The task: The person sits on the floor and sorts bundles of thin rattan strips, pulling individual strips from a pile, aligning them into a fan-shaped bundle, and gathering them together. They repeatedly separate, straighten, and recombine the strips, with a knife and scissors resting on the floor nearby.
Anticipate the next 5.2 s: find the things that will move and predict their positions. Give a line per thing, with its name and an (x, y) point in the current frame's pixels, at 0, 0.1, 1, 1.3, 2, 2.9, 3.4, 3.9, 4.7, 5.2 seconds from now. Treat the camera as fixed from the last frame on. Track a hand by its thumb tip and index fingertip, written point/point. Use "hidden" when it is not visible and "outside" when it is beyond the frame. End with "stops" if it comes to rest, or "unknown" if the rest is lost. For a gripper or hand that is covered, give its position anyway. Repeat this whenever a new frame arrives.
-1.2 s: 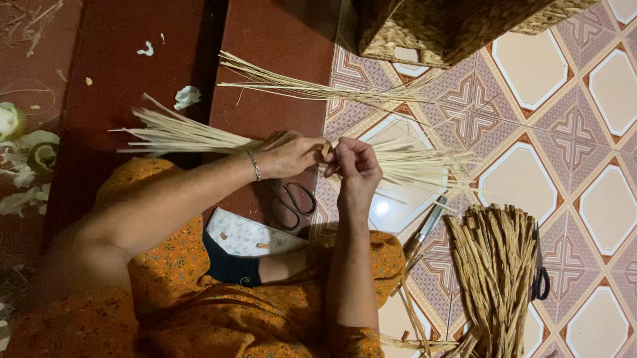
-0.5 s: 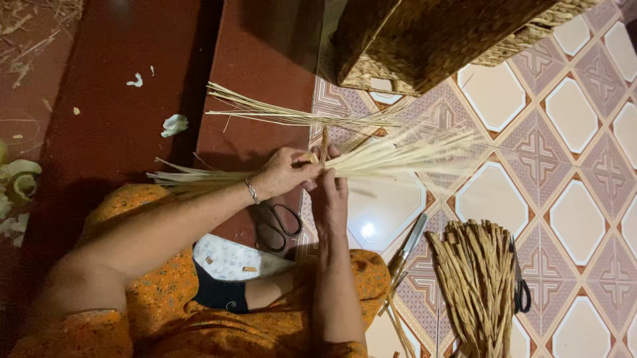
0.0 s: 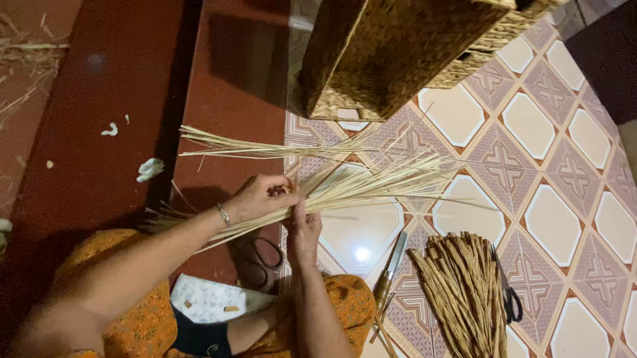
thick bundle of pale rattan strips: (304, 204) (304, 206) (315, 204) (309, 200) (311, 189) (305, 189) (315, 190) (318, 196) (303, 213) (304, 217)
short brown fibre tie strip: (296, 189) (295, 190) (299, 202) (296, 192) (306, 188) hidden hidden hidden (304, 208) hidden
left hand: (294, 200)/(289, 198) (296, 200)/(291, 197) (295, 208)/(309, 183) (292, 201)/(287, 194) (305, 184)/(295, 187) (310, 179)/(313, 175) (296, 186)/(315, 162) (297, 189)/(304, 179) (299, 208)/(305, 203) (288, 221)/(296, 213)
right hand: (300, 199)/(293, 200) (297, 202)/(291, 196) (304, 203)/(305, 201) (302, 197)/(305, 193) (305, 186)/(303, 183) (299, 181)/(298, 179) (311, 185)/(309, 185) (310, 190)/(307, 195) (307, 209)/(300, 198) (313, 211)/(304, 209)

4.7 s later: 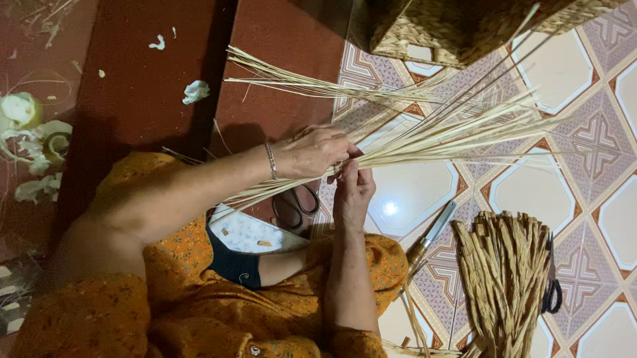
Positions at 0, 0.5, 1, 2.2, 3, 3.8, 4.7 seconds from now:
thick bundle of pale rattan strips: (348, 164) (348, 168) (366, 166) (352, 170) stops
thin bundle of pale rattan strips: (328, 89) (328, 89) (328, 89) (322, 100) (343, 127) (293, 190) (284, 186)
short brown fibre tie strip: (350, 159) hidden hidden (364, 173) stops
left hand: (346, 159)/(353, 154) (331, 170)/(341, 163) (313, 174)/(323, 157) (317, 101)/(317, 91) (315, 115)/(324, 117) (307, 189)/(313, 177) (295, 176)/(300, 172)
right hand: (354, 161)/(348, 148) (359, 164)/(350, 159) (429, 169)/(416, 162) (424, 171)/(420, 166) (410, 162)/(400, 154) (357, 198)/(349, 187) (410, 307)/(409, 303)

